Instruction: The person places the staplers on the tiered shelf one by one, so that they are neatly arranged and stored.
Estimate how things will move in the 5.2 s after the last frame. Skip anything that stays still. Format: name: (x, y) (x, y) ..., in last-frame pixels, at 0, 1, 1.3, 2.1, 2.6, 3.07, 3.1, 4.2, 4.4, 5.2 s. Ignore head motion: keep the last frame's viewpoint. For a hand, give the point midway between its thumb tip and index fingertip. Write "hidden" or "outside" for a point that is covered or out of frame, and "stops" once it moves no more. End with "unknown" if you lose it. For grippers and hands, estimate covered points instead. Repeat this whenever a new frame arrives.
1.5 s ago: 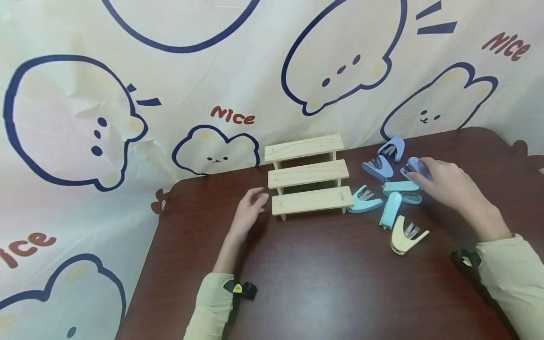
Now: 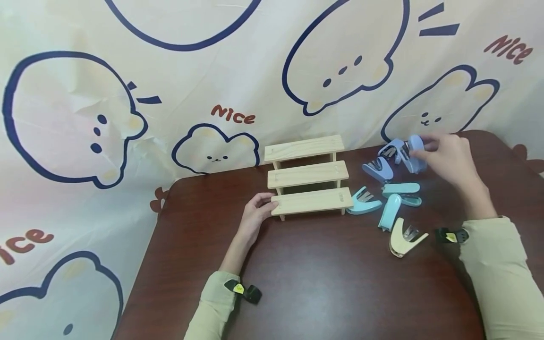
periwinkle blue mini stapler: (413, 155) (378, 128) (370, 123) (340, 129) (338, 132) (338, 134) (338, 134) (332, 135) stops
right hand: (410, 144) (380, 113) (372, 109) (340, 115) (337, 120) (336, 122) (335, 122) (327, 129) stops

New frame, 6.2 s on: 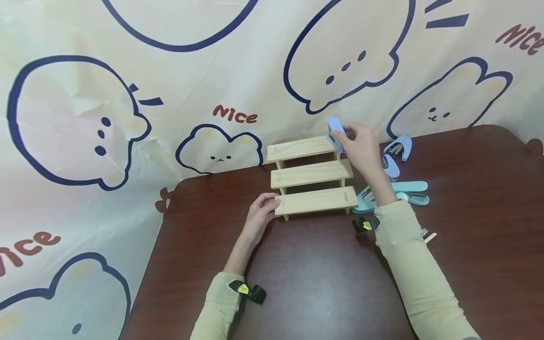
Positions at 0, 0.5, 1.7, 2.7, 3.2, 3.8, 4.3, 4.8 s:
periwinkle blue mini stapler: (390, 167) (390, 167) (390, 167) (390, 167) (390, 167) (383, 171) (382, 172) (379, 174)
right hand: (330, 129) (331, 129) (336, 126) (367, 134) (361, 146) (359, 153) (364, 156) (363, 154)

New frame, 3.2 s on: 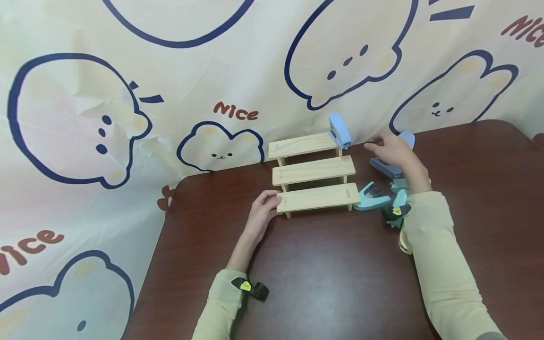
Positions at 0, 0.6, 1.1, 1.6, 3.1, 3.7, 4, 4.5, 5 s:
periwinkle blue mini stapler: (387, 167) (386, 167) (385, 169) (382, 171) (375, 170) stops
right hand: (363, 142) (361, 150) (366, 153) (365, 151) (363, 155) (357, 160) (356, 161) (362, 163) (364, 162)

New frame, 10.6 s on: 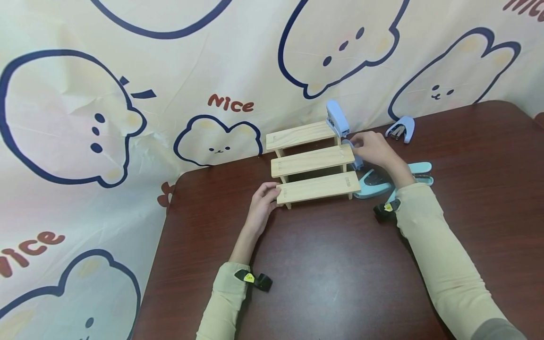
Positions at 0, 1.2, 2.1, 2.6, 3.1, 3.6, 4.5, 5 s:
periwinkle blue mini stapler: (354, 154) (353, 153) (353, 154) (353, 153) (355, 147) (372, 121) (346, 95) (336, 89)
right hand: (344, 146) (343, 147) (343, 147) (343, 147) (348, 141) (369, 110) (346, 83) (335, 76)

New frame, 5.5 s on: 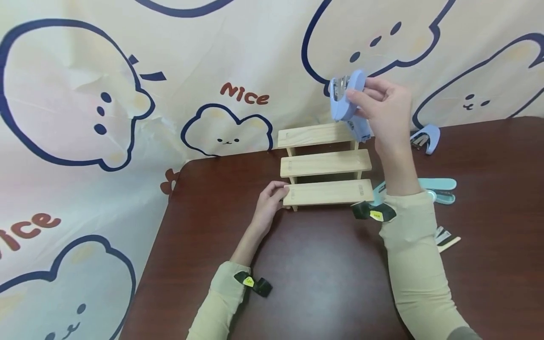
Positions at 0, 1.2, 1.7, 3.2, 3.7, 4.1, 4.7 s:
periwinkle blue mini stapler: (346, 96) (337, 108) (336, 110) (301, 296) outside (276, 329) (311, 129)
right hand: (345, 84) (335, 97) (335, 98) unknown

